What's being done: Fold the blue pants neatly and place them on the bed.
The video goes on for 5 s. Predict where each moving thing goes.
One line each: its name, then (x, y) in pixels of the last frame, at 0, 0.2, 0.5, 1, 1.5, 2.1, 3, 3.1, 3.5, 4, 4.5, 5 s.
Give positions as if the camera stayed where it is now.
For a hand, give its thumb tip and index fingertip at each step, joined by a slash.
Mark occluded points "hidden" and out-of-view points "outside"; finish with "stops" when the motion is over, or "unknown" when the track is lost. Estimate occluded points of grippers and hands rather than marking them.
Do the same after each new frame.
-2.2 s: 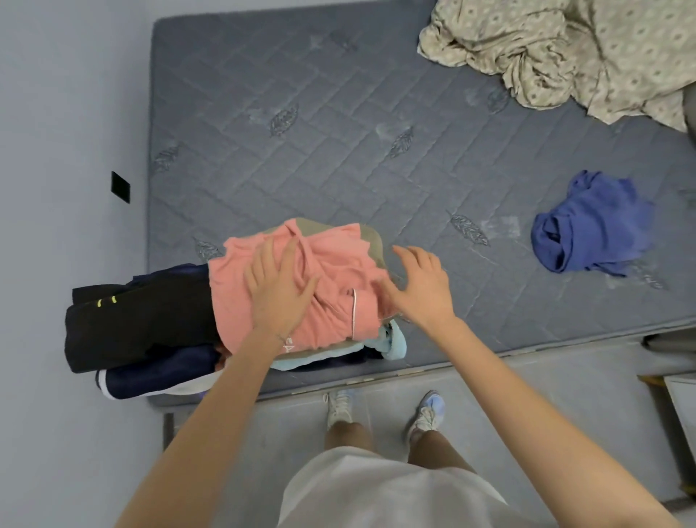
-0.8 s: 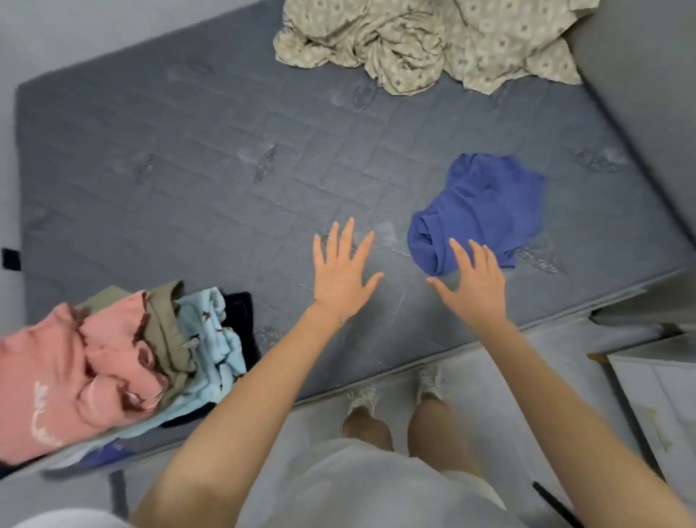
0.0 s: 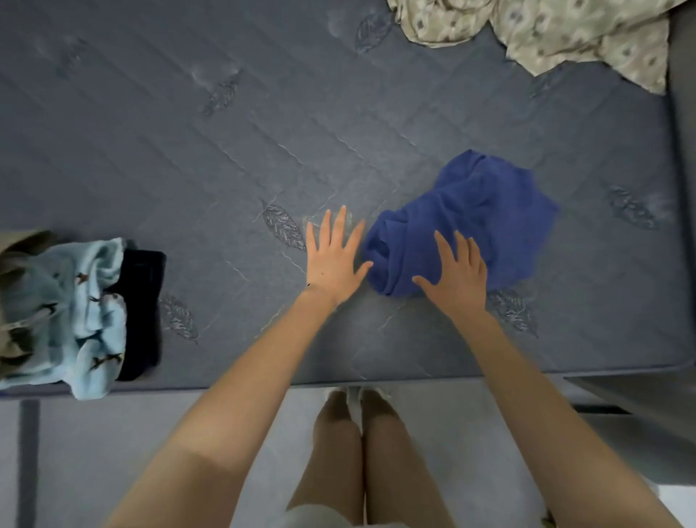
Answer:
blue pants: (424, 237) (424, 237) (424, 237) (421, 235) (379, 244) (178, 263) (257, 280) (263, 281) (270, 281) (243, 279) (152, 267) outside
left hand: (369, 259)/(357, 217) (376, 258)/(366, 221) (394, 254)/(379, 239) (388, 250)/(390, 252) (300, 203)/(303, 209) (37, 188)/(33, 192) (216, 272)/(217, 260) (232, 270)/(229, 252) (282, 264)/(288, 252) (273, 262)/(273, 244) (51, 170)/(65, 168) outside
right hand: (416, 276)/(442, 234) (413, 274)/(433, 233) (422, 267)/(440, 227) (422, 264)/(432, 228) (372, 247)/(374, 248) (99, 269)/(118, 259) (270, 284)/(284, 264) (284, 276)/(302, 250) (314, 258)/(335, 250) (271, 239)/(268, 252) (153, 232)/(175, 204) outside

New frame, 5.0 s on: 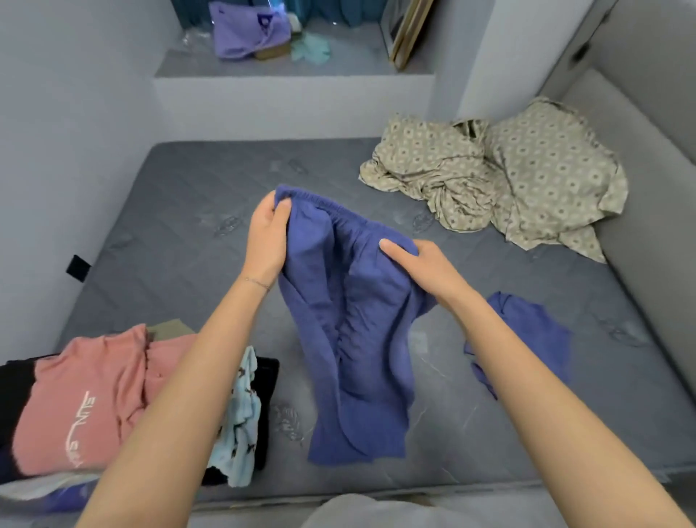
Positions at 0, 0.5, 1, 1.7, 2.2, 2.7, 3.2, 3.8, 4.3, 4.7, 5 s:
blue pants: (353, 321) (344, 279) (347, 272) (349, 297) (369, 289) (396, 341) (431, 363) (414, 369) stops
left hand: (287, 201)/(300, 206) (230, 137)/(234, 152) (297, 170)/(308, 176) (304, 210)/(322, 220) (335, 208)/(357, 198) (420, 279)/(407, 284) (482, 315)/(476, 322) (446, 334)/(440, 319) (352, 362)/(343, 347) (329, 379)/(326, 375) (329, 386)/(327, 388)
right hand: (379, 241)/(384, 265) (386, 171)/(407, 184) (368, 170)/(363, 185) (356, 201)/(344, 215) (386, 202)/(363, 203) (451, 289)/(451, 306) (506, 328)/(512, 338) (476, 342)/(484, 326) (400, 361)/(407, 339) (369, 369)/(372, 344) (357, 373)/(352, 352)

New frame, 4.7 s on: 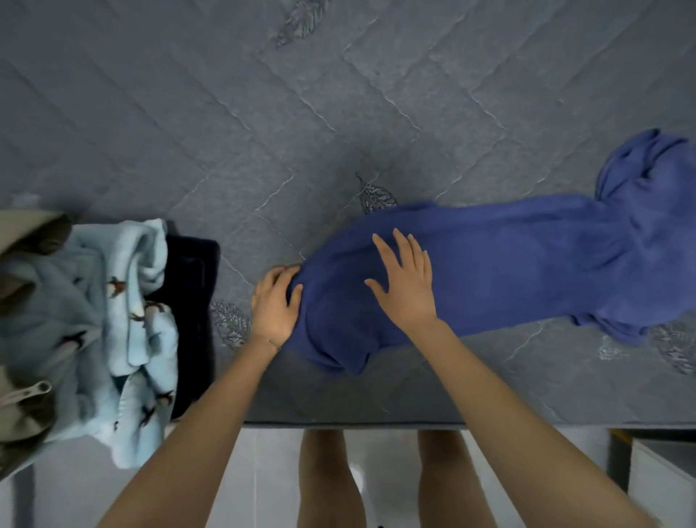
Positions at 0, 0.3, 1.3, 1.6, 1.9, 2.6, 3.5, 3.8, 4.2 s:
blue pants: (451, 272) (456, 271) (470, 275) (466, 276) (461, 275) (432, 276) (396, 277) (396, 271) (406, 269)
left hand: (299, 286)/(299, 273) (300, 294)/(299, 295) (425, 297)/(416, 314) (375, 293)/(379, 293) (284, 292)/(275, 276) (269, 265)/(262, 275) (216, 263)/(209, 275) (212, 241)/(210, 234) (238, 270)/(228, 246)
right hand: (370, 275)/(380, 232) (349, 277)/(344, 241) (442, 256)/(436, 254) (417, 269)/(417, 254) (357, 276)/(356, 248) (281, 248)/(288, 253) (285, 227)/(287, 227) (298, 211)/(304, 213) (293, 222)/(308, 204)

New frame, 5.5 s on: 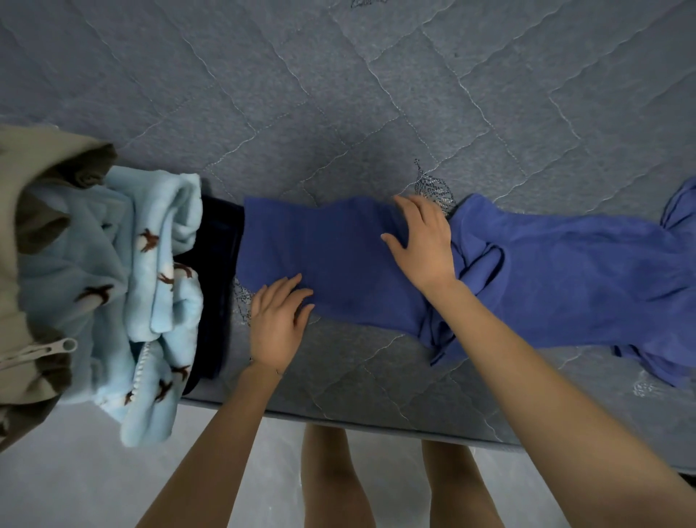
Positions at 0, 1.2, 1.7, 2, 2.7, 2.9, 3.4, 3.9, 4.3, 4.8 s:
blue pants: (478, 278) (477, 277) (486, 280) (476, 277) (456, 270) (453, 271) (453, 277) (443, 275) (459, 277) (459, 277)
left hand: (309, 302)/(308, 293) (483, 317)/(458, 317) (337, 258)/(347, 265) (279, 244)/(290, 251) (263, 240)/(261, 220) (273, 270)/(267, 251) (263, 276)/(264, 282) (225, 264)/(232, 269) (282, 272)/(267, 239) (397, 258)/(394, 218)
right hand: (385, 236)/(399, 202) (476, 276)/(497, 295) (419, 264)/(429, 230) (361, 253)/(371, 220) (330, 223)/(335, 213) (312, 229)/(316, 204) (275, 234)/(292, 225) (282, 203)/(274, 190) (313, 219)/(315, 189) (453, 247)/(469, 207)

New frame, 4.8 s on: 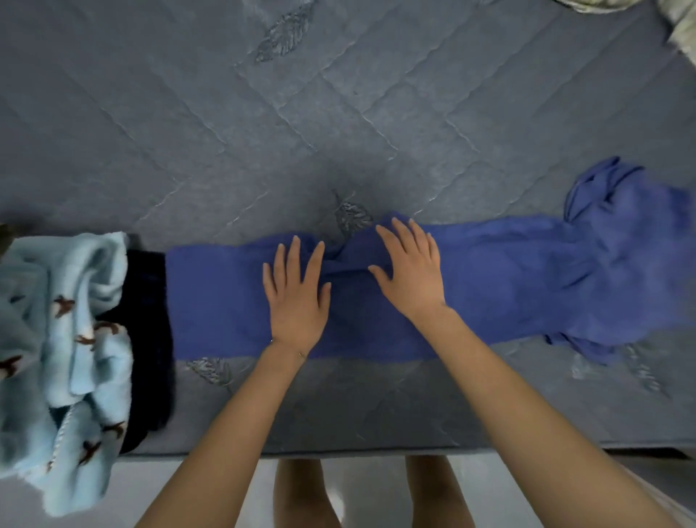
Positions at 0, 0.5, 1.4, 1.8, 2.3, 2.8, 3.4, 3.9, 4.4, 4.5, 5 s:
blue pants: (391, 292) (391, 292) (430, 283) (507, 270) (469, 278) (382, 278) (325, 281) stops
left hand: (324, 284)/(316, 247) (458, 270)/(447, 235) (556, 274)/(541, 251) (626, 270)/(625, 243) (571, 219)/(572, 228) (357, 243)/(352, 257) (217, 280)/(218, 291) (326, 299)/(313, 261) (382, 301)/(370, 260) stops
right hand: (374, 267)/(383, 227) (510, 266)/(531, 228) (574, 246)/(583, 258) (680, 242)/(678, 254) (603, 225)/(597, 242) (399, 269)/(405, 242) (308, 294)/(323, 252) (360, 284)/(382, 241) (417, 247)/(427, 245) (415, 235)/(423, 234) (432, 203)/(444, 218)

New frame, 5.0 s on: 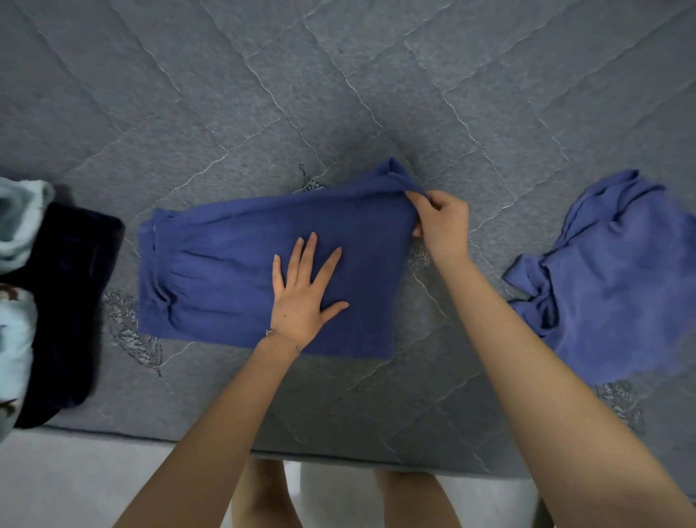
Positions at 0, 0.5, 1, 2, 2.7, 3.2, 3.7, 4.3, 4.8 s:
blue pants: (277, 270) (277, 264) (272, 264) (207, 256) (206, 244) (206, 198) (216, 202) outside hidden
left hand: (344, 300)/(333, 249) (356, 290)/(341, 260) (382, 320)/(374, 309) (169, 291)/(142, 264) (147, 274)/(150, 278) (145, 199)/(144, 187) (171, 196)/(172, 200) unknown
right hand: (410, 196)/(419, 216) (407, 177)/(414, 185) (382, 194)/(385, 196) (236, 261)/(269, 217) (238, 279)/(236, 285) (255, 196)/(259, 197) (245, 202)/(259, 205) unknown

